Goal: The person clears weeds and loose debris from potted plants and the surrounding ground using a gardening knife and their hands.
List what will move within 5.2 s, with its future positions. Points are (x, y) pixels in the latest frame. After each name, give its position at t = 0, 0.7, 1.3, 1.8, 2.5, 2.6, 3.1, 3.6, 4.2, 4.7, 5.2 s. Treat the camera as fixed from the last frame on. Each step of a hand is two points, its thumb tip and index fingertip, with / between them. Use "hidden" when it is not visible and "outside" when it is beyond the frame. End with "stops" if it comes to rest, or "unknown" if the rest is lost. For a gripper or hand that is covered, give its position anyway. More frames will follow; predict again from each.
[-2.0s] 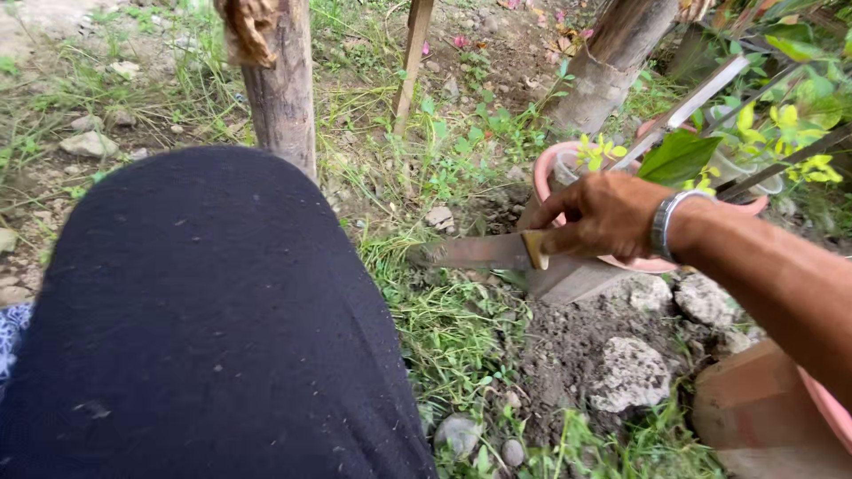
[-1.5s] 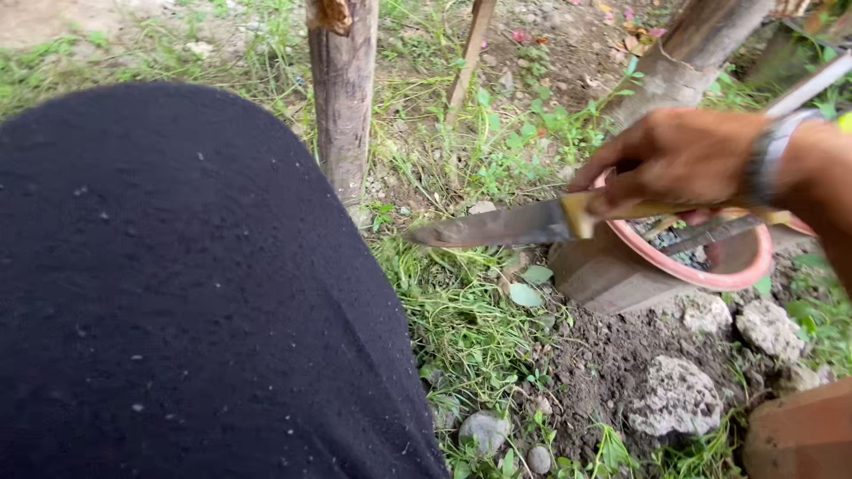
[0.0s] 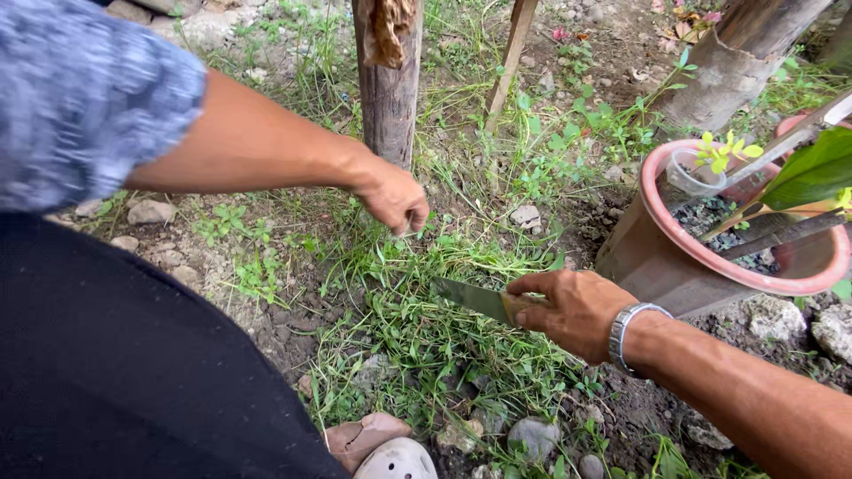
knife with a yellowish handle: (499, 306) (501, 293) (506, 273) (505, 291) (517, 304) (504, 294) (498, 297) (490, 291) (490, 295) (478, 290) (490, 297)
left hand: (399, 238)/(411, 235) (411, 252)/(410, 248) (392, 273)/(404, 259) (393, 263)/(389, 265) (395, 258)/(396, 251) (387, 257)/(388, 251) (410, 263)/(395, 260) (406, 255)/(400, 256) (387, 259)/(379, 253) (388, 254)/(385, 260) (398, 240)/(400, 248)
right hand: (511, 315)/(510, 292) (517, 299)/(510, 278) (515, 265)/(515, 258) (535, 288)/(521, 282) (537, 304)/(525, 295) (542, 297)/(533, 284) (521, 306)/(512, 283) (489, 294)/(482, 263) (505, 298)/(496, 275) (497, 289)/(497, 275) (511, 295)/(508, 284)

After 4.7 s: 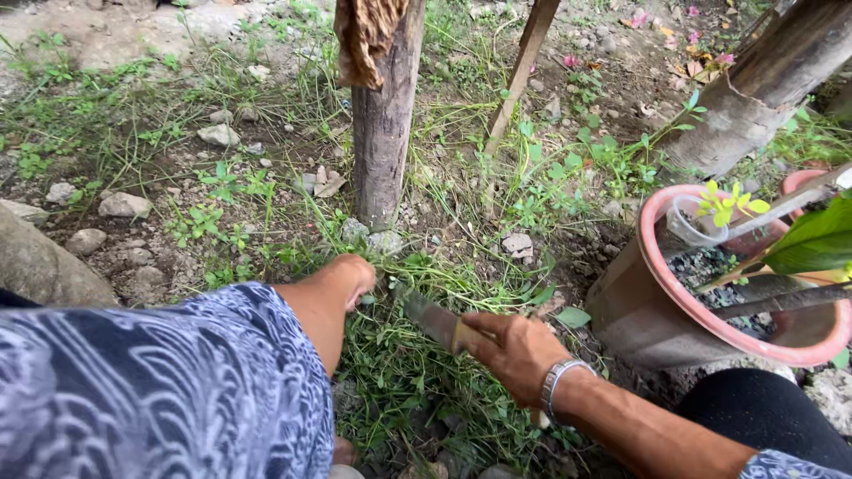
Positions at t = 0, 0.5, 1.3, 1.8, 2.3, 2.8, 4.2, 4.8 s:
knife with a yellowish handle: (453, 331) (466, 339) (456, 317) (464, 340) (460, 323) (499, 283) (465, 250) (503, 254)
left hand: (367, 274)/(365, 281) (380, 260)/(382, 268) (375, 295)/(349, 274) (390, 272)/(375, 260) (379, 282)/(376, 278) (398, 247)/(396, 235) (386, 243)/(383, 244) (381, 252)/(378, 249)
right hand: (472, 335)/(475, 315) (487, 341)/(486, 326) (469, 323)/(471, 303) (480, 339)/(478, 320) (471, 323)/(472, 307) (513, 283)/(515, 272) (484, 245)/(493, 234) (525, 247)/(529, 231)

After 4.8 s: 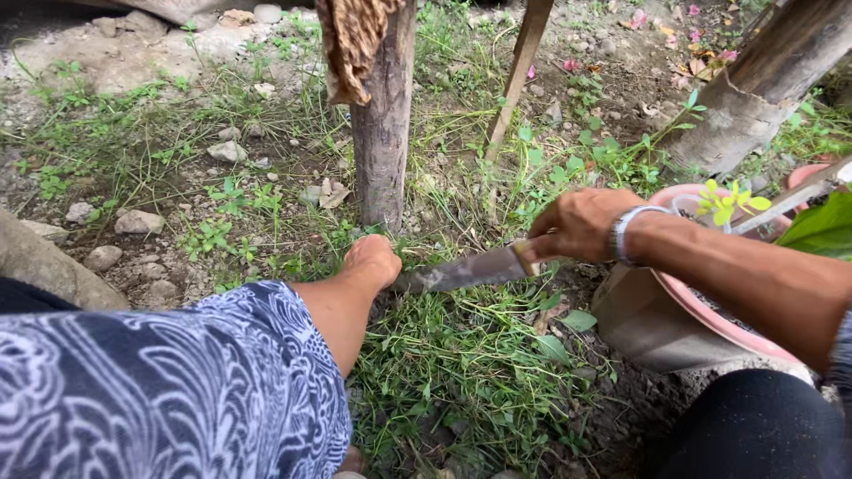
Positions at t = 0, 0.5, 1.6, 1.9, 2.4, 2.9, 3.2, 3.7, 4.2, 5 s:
knife with a yellowish handle: (506, 263) (488, 262) (487, 269) (461, 283) (480, 284) (480, 299) (487, 297) (469, 300) (478, 304) (467, 330)
weed clump with broad pale leaves: hidden hidden hidden hidden hidden hidden hidden (397, 262) (380, 261) (379, 270)
left hand: (386, 263)/(384, 261) (364, 271)/(362, 268) (377, 265)/(366, 262) (366, 275)/(357, 273) (413, 275)/(407, 275) (368, 287)/(362, 279) (353, 293)/(354, 286) (375, 263)/(370, 266) (358, 274)/(350, 269) (353, 285)/(344, 280)
right hand: (527, 256)/(532, 240) (506, 255)/(517, 248) (501, 259)/(509, 250) (474, 277)/(482, 272) (494, 280)/(503, 267) (492, 294)/(498, 283) (502, 286)/(511, 288) (478, 296)/(487, 294) (495, 291)/(506, 290) (481, 328)/(490, 338)

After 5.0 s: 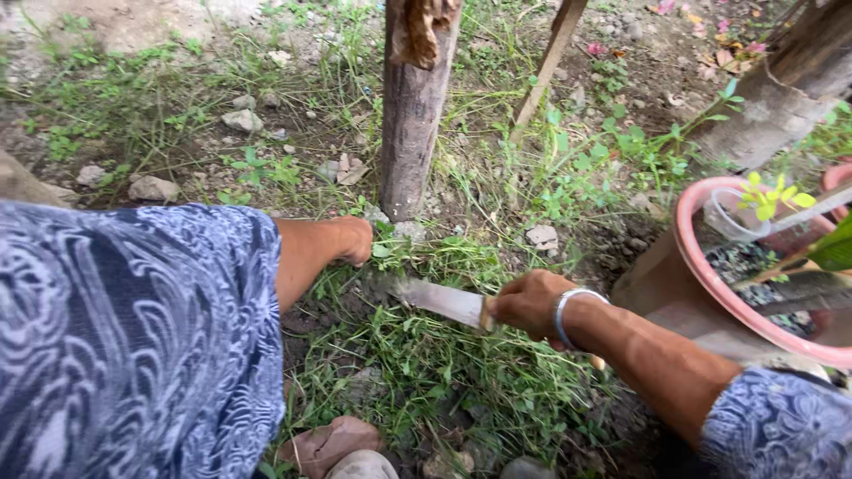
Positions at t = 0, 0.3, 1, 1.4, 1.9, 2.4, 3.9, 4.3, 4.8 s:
knife with a yellowish handle: (478, 310) (464, 318) (454, 322) (487, 305) (479, 296) (453, 299) (495, 310) (593, 302) (588, 308)
weed clump with broad pale leaves: (383, 249) (385, 236) (375, 254) (365, 247) (368, 247) (373, 239) (437, 256) (436, 254) (469, 262)
left hand: (356, 262)/(347, 258) (360, 240)/(354, 241) (354, 286)/(349, 262) (331, 252)/(325, 255) (344, 262)/(335, 260) (339, 260)/(339, 257) (415, 270)/(401, 277) (402, 257)/(399, 272) (444, 283)/(436, 287)
right hand: (493, 308)/(500, 319) (478, 311)/(484, 313) (464, 319)/(474, 323) (499, 303)/(507, 297) (492, 294)/(500, 295) (468, 295)/(473, 294) (503, 307)/(505, 285) (622, 303)/(625, 289) (616, 312)/(611, 292)

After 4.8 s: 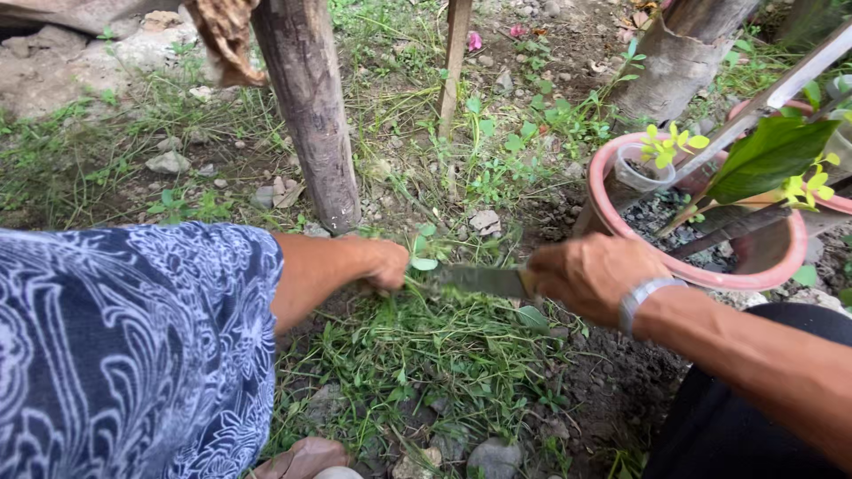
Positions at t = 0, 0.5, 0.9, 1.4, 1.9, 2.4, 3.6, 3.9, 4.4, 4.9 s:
knife with a yellowish handle: (516, 282) (565, 273) (540, 292) (519, 289) (508, 324) (484, 344) (448, 320) (445, 327) (446, 317) (533, 363)
weed clump with broad pale leaves: (414, 261) (445, 271) (454, 281) (438, 238) (366, 262) (355, 274) stops
left hand: (393, 285)/(387, 291) (406, 297)/(403, 295) (407, 318)/(417, 318) (397, 252)/(416, 251) (339, 304)/(357, 293) (369, 294)/(375, 281) (351, 245)/(352, 240) (360, 243)/(359, 243) (368, 303)/(360, 293) (400, 272)/(410, 250)
right hand: (539, 280)/(538, 263) (587, 276)/(585, 257) (557, 295)/(560, 280) (530, 286)/(528, 273) (517, 320)/(517, 315) (508, 357)/(502, 335) (462, 329)/(470, 315) (465, 340)/(470, 325) (455, 330)/(460, 303) (569, 370)/(563, 358)

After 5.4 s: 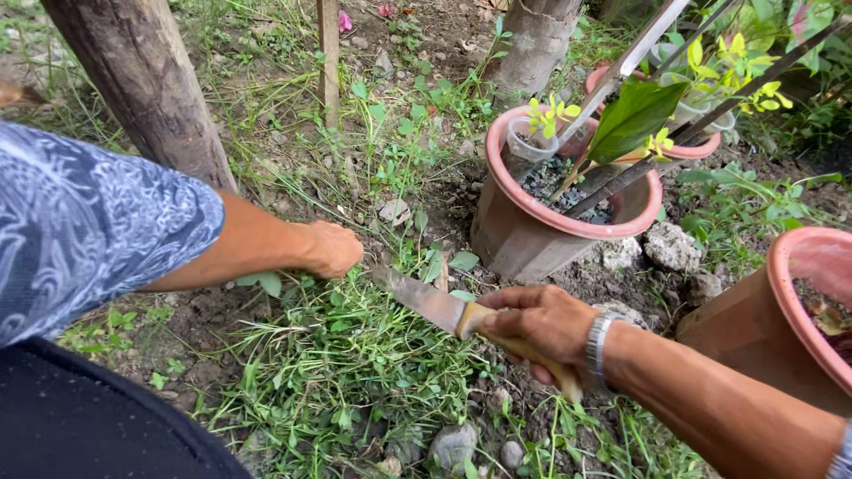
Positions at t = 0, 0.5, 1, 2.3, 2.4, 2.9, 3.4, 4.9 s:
knife with a yellowish handle: (459, 317) (439, 317) (461, 320) (449, 315) (449, 317) (486, 282) (460, 287) (486, 311)
tuft of thin grassy weeds: hidden hidden (368, 274) (375, 268) (374, 269) (362, 254) (399, 230) (387, 274)
left hand: (337, 264)/(335, 263) (342, 266)/(357, 265) (354, 273)/(367, 266) (367, 260)/(370, 258) (365, 258)/(372, 257) (352, 237)/(375, 237) (420, 201)/(428, 195) (380, 259)/(371, 248)
right hand: (489, 319)/(484, 303) (472, 335)/(464, 317) (485, 327)/(476, 311) (465, 329)/(464, 302) (462, 332)/(464, 301) (518, 286)/(510, 268) (477, 295)/(475, 270) (498, 317)/(495, 289)

